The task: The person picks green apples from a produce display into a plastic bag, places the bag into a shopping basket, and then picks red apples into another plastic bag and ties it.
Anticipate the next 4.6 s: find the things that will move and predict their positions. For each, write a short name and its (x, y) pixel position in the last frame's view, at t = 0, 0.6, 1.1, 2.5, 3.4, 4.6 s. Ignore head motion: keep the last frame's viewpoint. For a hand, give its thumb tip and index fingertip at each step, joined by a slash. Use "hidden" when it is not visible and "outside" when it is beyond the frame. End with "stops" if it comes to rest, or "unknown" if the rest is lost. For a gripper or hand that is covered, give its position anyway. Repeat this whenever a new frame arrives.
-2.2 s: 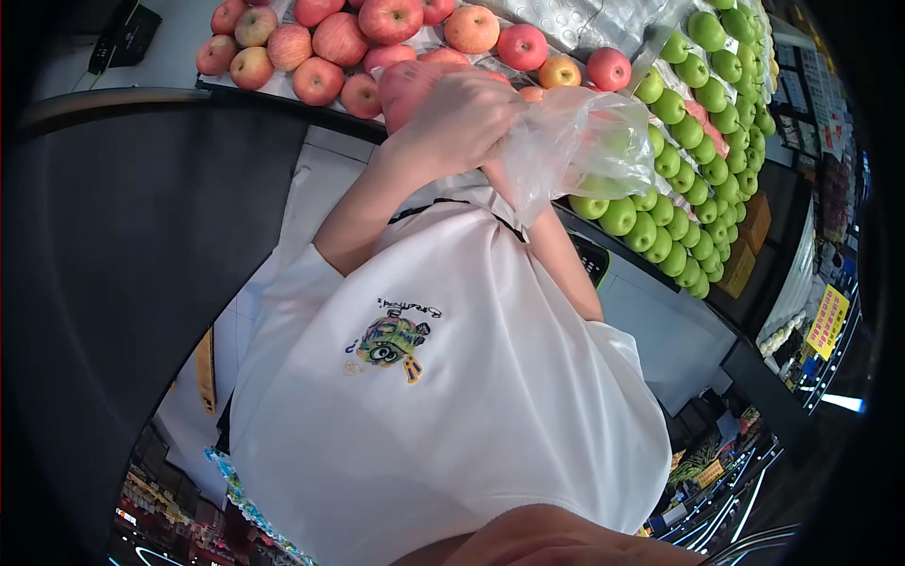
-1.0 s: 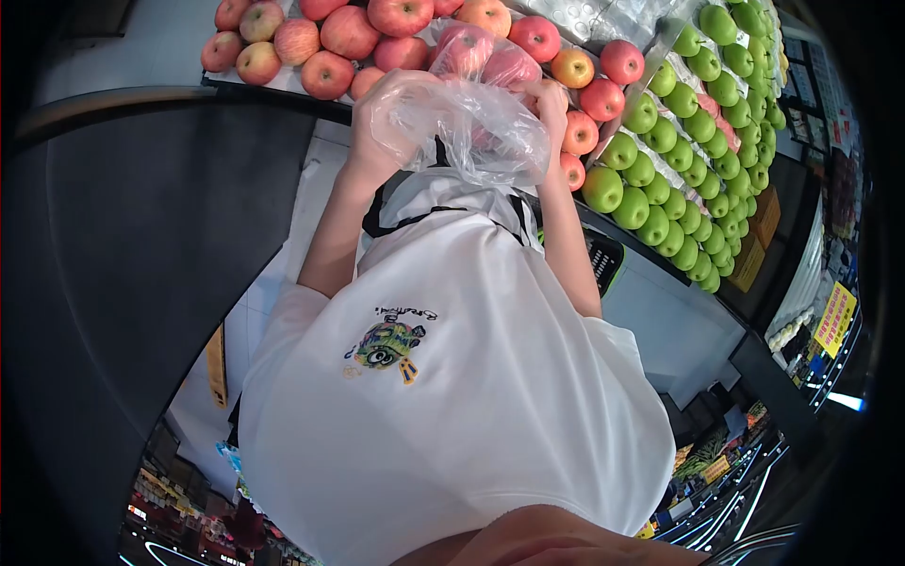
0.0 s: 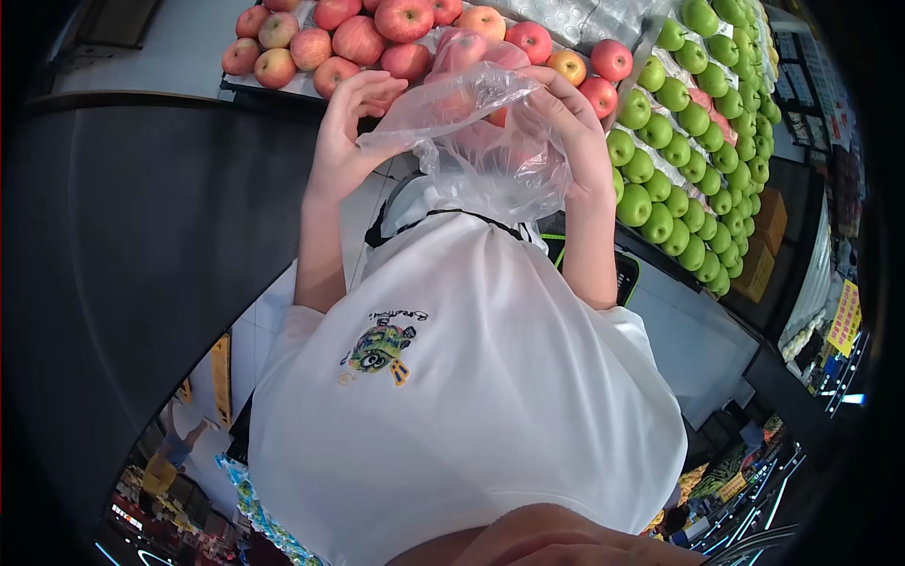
clear plastic bag: (481, 127) (492, 115) (464, 79) (482, 75) (478, 68) (493, 107)
red-yellow apple: hidden hidden hidden (473, 99) (488, 117) hidden
left hand: (412, 136)/(387, 77) (486, 105)/(508, 84) (509, 112)/(515, 39) (479, 127)/(472, 70) (491, 153)/(479, 82) outside
right hand: (530, 92)/(515, 71) (567, 85)/(547, 49) (505, 117)/(571, 52) (526, 73)/(521, 56) (521, 89)/(520, 68) (584, 104)/(581, 93)

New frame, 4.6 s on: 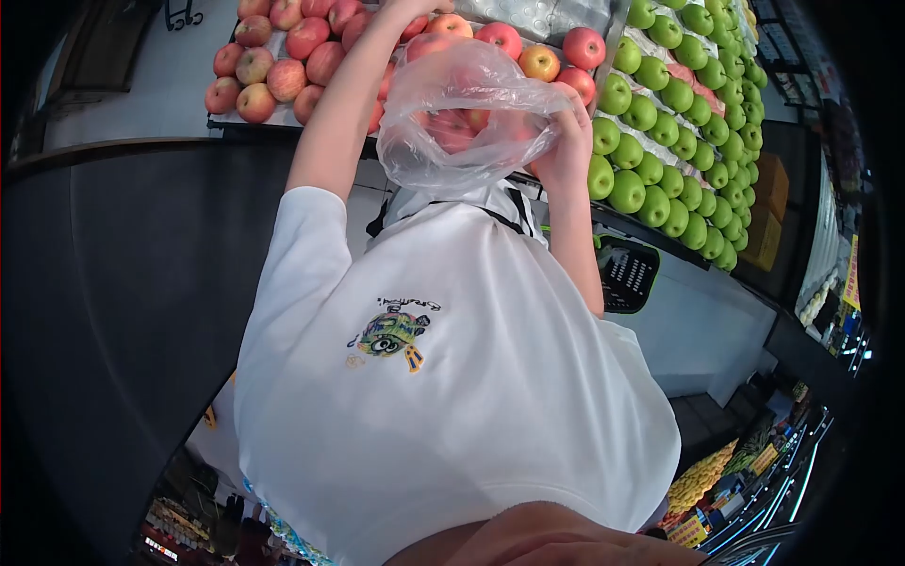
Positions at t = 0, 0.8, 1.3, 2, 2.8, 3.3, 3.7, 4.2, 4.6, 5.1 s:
clear plastic bag: (464, 116) (483, 110) (474, 86) (475, 65) (459, 131) (464, 133) (467, 121) (498, 108) (496, 98) (498, 71)
deep red apple: hidden hidden hidden (488, 115) outside stops
left hand: outside (435, 77)/(450, 79) (470, 88)/(480, 60) (488, 165)/(508, 73) (488, 4)/outside (491, 16)/outside (480, 20)/outside (508, 113)/(510, 101) (489, 109)/(490, 69) (461, 113)/(512, 60)
right hand: (554, 99)/(550, 89) (553, 91)/(560, 52) (538, 98)/(551, 50) (551, 75)/(564, 42) (513, 139)/(512, 108) (516, 138)/(519, 104) (543, 116)/(553, 75) (554, 119)/(569, 61) (566, 108)/(586, 64) (562, 89)/(579, 53)

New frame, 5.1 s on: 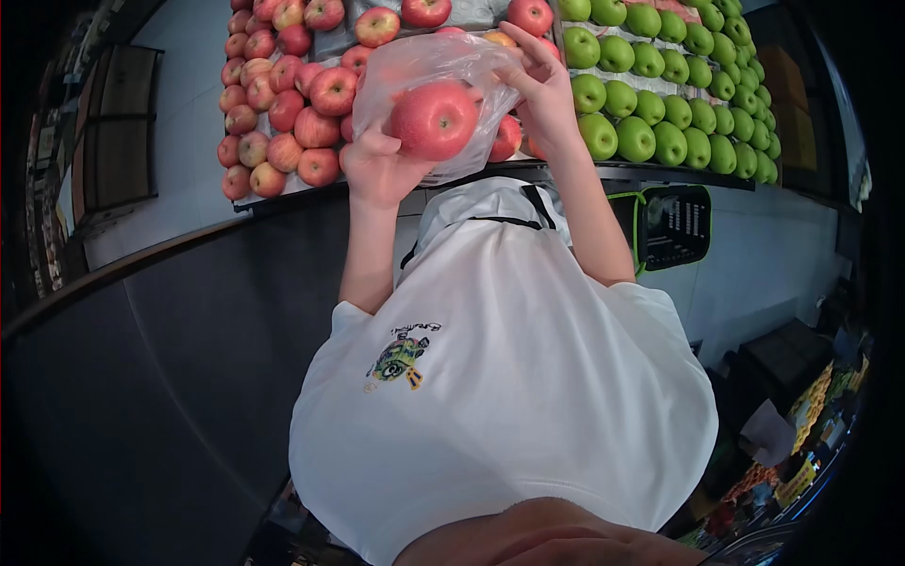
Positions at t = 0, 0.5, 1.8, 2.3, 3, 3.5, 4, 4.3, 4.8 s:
clear plastic bag: (436, 82) (435, 96) (419, 138) (413, 141) (412, 134) (377, 122) (408, 106) (438, 99) (470, 108)
red apple with yellow top: (434, 120) (444, 150) (501, 18) outside (474, 3) stops
red apple: hidden hidden hidden hidden hidden hidden (393, 88) (427, 100) (431, 107)
left hand: (397, 142)/(432, 70) (458, 199)/(450, 108) (426, 153)/(378, 133) (422, 189)/(397, 199) (399, 108)/(390, 82) (401, 91)/(390, 61) (411, 98)/(386, 65) (459, 124)/(418, 72) (394, 98)/(419, 80)
right hand: (499, 71)/(503, 28) (498, 106)/(499, 65) (494, 15)/outside (453, 6)/outside (454, 45)/(459, 3) (422, 125)/(428, 79) (456, 71)/(457, 78) (482, 62)/(484, 61) (521, 65)/(525, 60)

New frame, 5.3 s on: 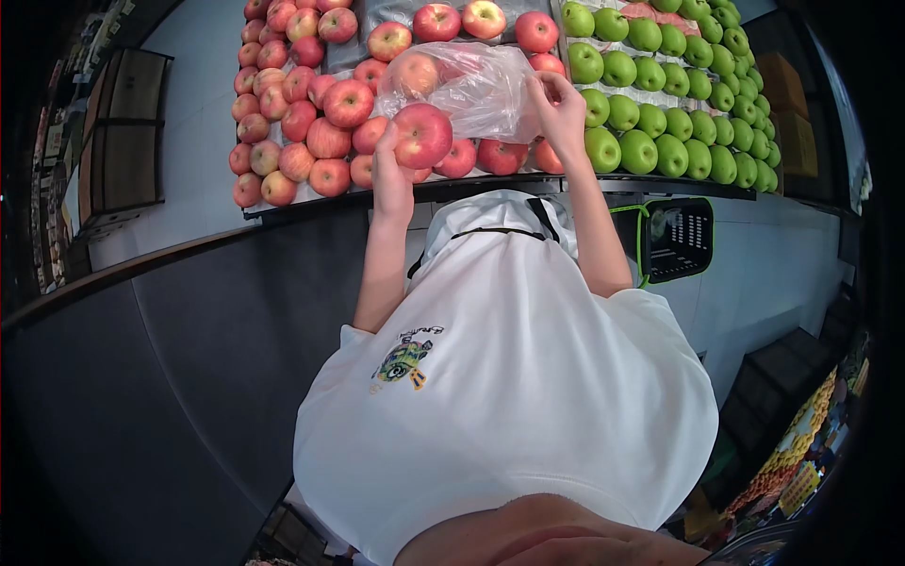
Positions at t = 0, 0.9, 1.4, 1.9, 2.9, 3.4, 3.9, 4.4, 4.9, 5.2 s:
clear plastic bag: (467, 92) (456, 98) (456, 98) (456, 98) (498, 115) (490, 145) (488, 190) (502, 189) (546, 206) (564, 191)
red apple: (420, 136) (421, 32) outside outside hidden hidden hidden hidden hidden hidden
left hand: (387, 123)/(417, 115) (413, 131)/(428, 137) (449, 164)/(456, 167) (447, 160)/(454, 160) (487, 153)/(478, 156) (457, 138)/(381, 106) (479, 197)/(476, 174) (474, 186)/(474, 160) (542, 199)/(550, 171) (541, 172)/(544, 149)
right hand: (531, 81)/(533, 80) (416, 59)/(420, 5) outside outside (550, 95)/(567, 68) (537, 114)/(529, 84) (521, 176)/(513, 117) (542, 195)/(537, 154) (592, 217)/(593, 193) (615, 200)/(613, 171)

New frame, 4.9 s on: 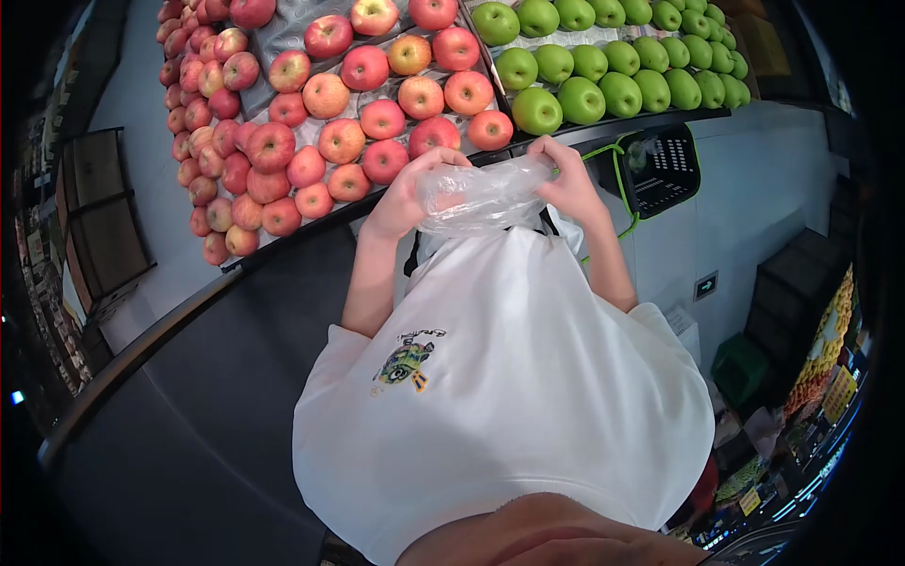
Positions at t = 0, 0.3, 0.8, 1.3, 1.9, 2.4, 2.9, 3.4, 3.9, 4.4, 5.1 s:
clear plastic bag: (484, 195) (500, 173) (510, 162) (493, 142) (475, 73) (478, 80) (455, 87) stops
large striped red apple: (270, 146) (270, 146) (270, 146) (270, 146) (271, 143) (266, 138) (299, 1) outside outside outside outside
left hand: (464, 201)/(469, 164) (465, 165)/(462, 139) (496, 178)/(486, 146) (404, 152)/(432, 122) (301, 133)/(250, 137) (282, 137)/(238, 132) (307, 12)/outside outside outside outside (303, 2)/outside
right hand: (538, 192)/(532, 167) (555, 172)/(544, 141) (566, 134)/(555, 99) (552, 119)/(544, 86) (552, 49)/(544, 31) (543, 52)/(550, 36) outside outside outside outside outside

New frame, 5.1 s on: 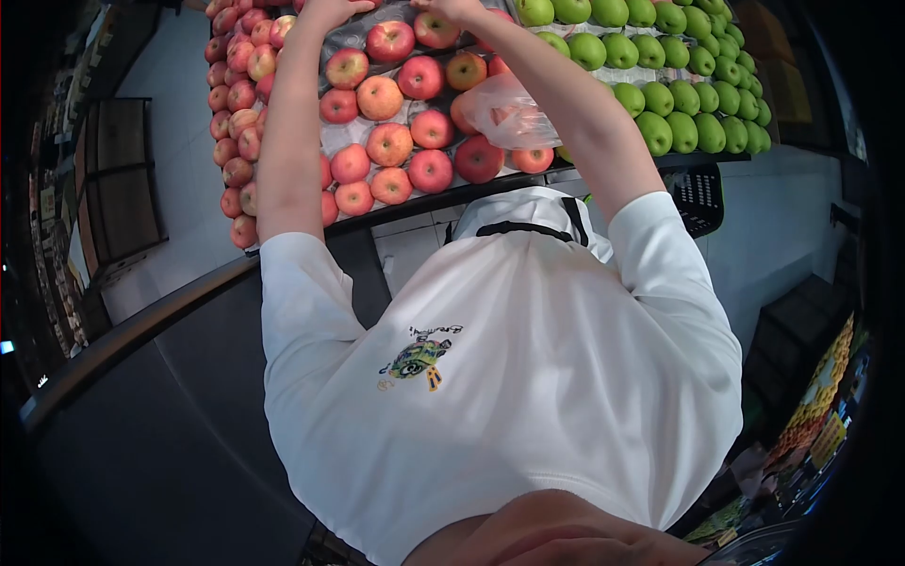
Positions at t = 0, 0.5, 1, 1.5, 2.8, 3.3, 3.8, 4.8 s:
small red apple: (338, 106) (338, 106) (338, 106) (338, 106) (338, 106) (338, 106) (334, 110) (330, 130)
left hand: (373, 3)/outside (387, 4)/outside (386, 6)/outside (385, 0)/outside (450, 145)/(439, 132) (352, 135)/(331, 123) (347, 124)/(327, 88) (342, 71)/(337, 47)
right hand: (419, 0)/outside (416, 4)/outside outside outside (478, 61)/(467, 28) (533, 110)/(546, 66) (372, 124)/(360, 95) (375, 119)/(360, 86)

